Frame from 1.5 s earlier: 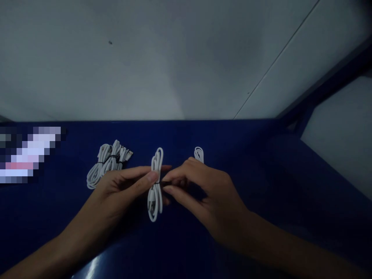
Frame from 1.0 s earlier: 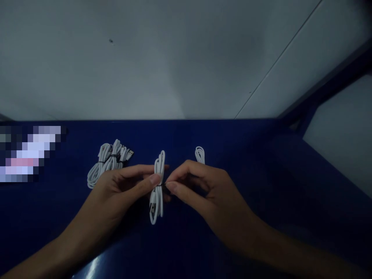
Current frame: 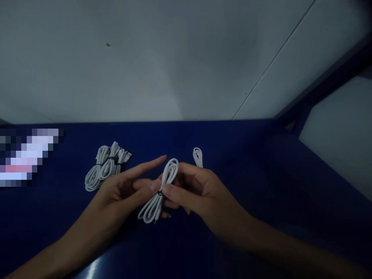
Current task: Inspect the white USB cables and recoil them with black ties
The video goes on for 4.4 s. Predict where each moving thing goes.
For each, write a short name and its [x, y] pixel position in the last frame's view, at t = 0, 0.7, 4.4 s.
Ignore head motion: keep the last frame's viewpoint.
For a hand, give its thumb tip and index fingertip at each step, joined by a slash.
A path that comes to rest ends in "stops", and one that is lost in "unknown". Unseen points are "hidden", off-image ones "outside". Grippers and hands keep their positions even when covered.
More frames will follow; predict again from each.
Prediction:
coiled white USB cable: [160, 192] [212, 166] [212, 157]
left hand: [160, 180]/[164, 161] [157, 184]/[168, 175] unknown
right hand: [157, 185]/[158, 186] [205, 153]/[204, 153] [169, 218]/[167, 212]

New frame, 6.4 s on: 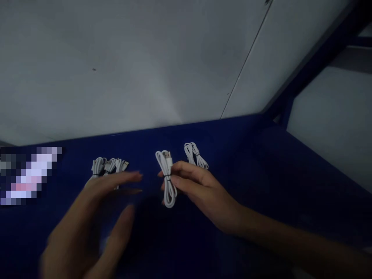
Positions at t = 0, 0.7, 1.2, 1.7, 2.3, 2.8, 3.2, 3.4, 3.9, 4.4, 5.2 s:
coiled white USB cable: [167, 178] [157, 183] [154, 192] [156, 198] [150, 197] [149, 193] [147, 194] [147, 192] [149, 194] [142, 191] [146, 188]
black twist tie: [167, 177] [159, 187] [156, 191] [159, 194] [154, 196] [154, 190] [152, 191] [152, 191] [151, 195] [136, 195] [151, 191]
left hand: [132, 214]/[135, 184] [160, 184]/[166, 169] [156, 190]/[165, 176] [157, 191]/[171, 184] [154, 198]/[160, 183] [152, 199]/[157, 182] [149, 188]/[160, 182] [150, 188]/[162, 181] [150, 190]/[161, 179] [151, 192]/[145, 203] [150, 192]/[150, 195]
right hand: [167, 180]/[160, 183] [151, 201]/[154, 186] [157, 189]/[155, 199] [163, 189]/[161, 199] [152, 197]/[151, 202] [153, 192]/[152, 202] [158, 193]/[156, 201] [161, 190]/[158, 198] [156, 190]/[156, 206] [156, 199]/[165, 216] [157, 193]/[151, 193]

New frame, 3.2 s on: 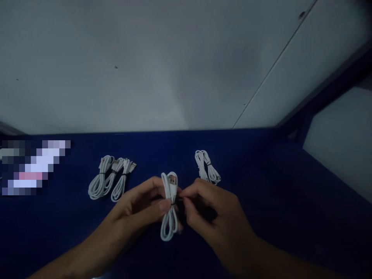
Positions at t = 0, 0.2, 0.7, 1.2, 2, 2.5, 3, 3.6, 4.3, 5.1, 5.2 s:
coiled white USB cable: [170, 205] [169, 203] [170, 204] [164, 200] [168, 198] [163, 204] [162, 197] [160, 189] [162, 191] [158, 187] [160, 190]
black twist tie: [176, 202] [175, 202] [173, 206] [157, 204] [174, 202] [172, 201] [173, 202] [174, 192] [176, 189] [172, 198] [176, 207]
left hand: [174, 199]/[186, 193] [175, 199]/[188, 192] [171, 200]/[183, 188] [174, 204]/[166, 215] [172, 203]/[172, 206] [170, 208]/[168, 207] [171, 203]/[167, 202] [167, 193]/[164, 191] [168, 195]/[166, 195] [158, 184]/[164, 184] [164, 191]/[165, 196]
right hand: [180, 204]/[178, 214] [183, 201]/[180, 210] [178, 201]/[178, 220] [180, 213]/[191, 235] [181, 205]/[174, 204] [179, 198]/[181, 202] [177, 198]/[180, 211] [186, 196]/[179, 196] [193, 182]/[180, 189] [183, 205]/[184, 218] [185, 210]/[183, 221]

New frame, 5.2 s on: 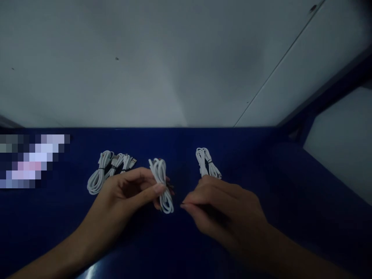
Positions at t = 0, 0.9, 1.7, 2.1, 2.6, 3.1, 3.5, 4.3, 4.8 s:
coiled white USB cable: [162, 185] [156, 178] [158, 178] [157, 178] [157, 180] [161, 182] [161, 181] [145, 170] [149, 167]
black twist tie: [178, 202] [181, 197] [177, 190] [178, 190] [176, 183] [180, 190] [178, 189] [175, 207] [187, 185]
left hand: [166, 187]/[167, 191] [163, 182]/[159, 183] [164, 184]/[160, 185] [162, 182]/[161, 185] [161, 183]/[160, 188] [163, 186]/[164, 191] [164, 186]/[163, 191] [150, 167]/[152, 170] [150, 160]/[158, 161]
right hand: [188, 206]/[186, 217] [188, 208]/[200, 222] [186, 195]/[190, 212] [184, 192]/[188, 209] [193, 179]/[187, 175] [188, 194]/[200, 207] [185, 191]/[193, 201] [181, 205]/[187, 217] [194, 187]/[193, 192]

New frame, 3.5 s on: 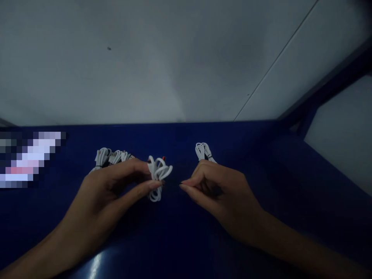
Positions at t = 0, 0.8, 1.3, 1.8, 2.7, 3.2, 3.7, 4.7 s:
coiled white USB cable: [158, 177] [140, 165] [145, 163] [172, 189] [172, 206] [168, 203] [167, 194] [162, 186]
black twist tie: [177, 184] [174, 203] [186, 180] hidden hidden hidden hidden hidden
left hand: [161, 182]/[160, 187] [145, 161]/[147, 165] [146, 154]/[155, 156] [168, 190]/[180, 175] [171, 195]/[181, 185] [160, 186]/[165, 174] [154, 173]/[166, 181] [147, 168]/[161, 177]
right hand: [184, 186]/[193, 196] [180, 201]/[187, 214] [193, 182]/[192, 187] [182, 182]/[175, 178] [172, 194]/[178, 188] [171, 196]/[188, 191] [183, 169]/[180, 184] [179, 193]/[196, 190]

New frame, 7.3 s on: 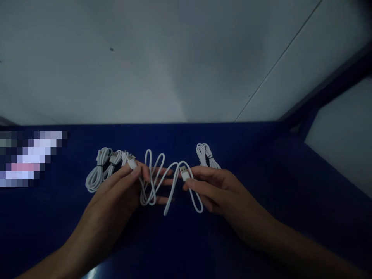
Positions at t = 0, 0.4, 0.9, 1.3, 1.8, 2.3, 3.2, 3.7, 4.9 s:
coiled white USB cable: [166, 182] [168, 185] [167, 189] [168, 185] [171, 194] [175, 204] [180, 204] [178, 197] [184, 197]
right hand: [181, 178]/[177, 189] [182, 181]/[188, 164] [177, 181]/[180, 179] [185, 176]/[191, 194] [175, 188]/[186, 204] [175, 201]/[184, 214] [175, 207]/[186, 214] [182, 186]/[188, 200] [185, 181]/[189, 199]

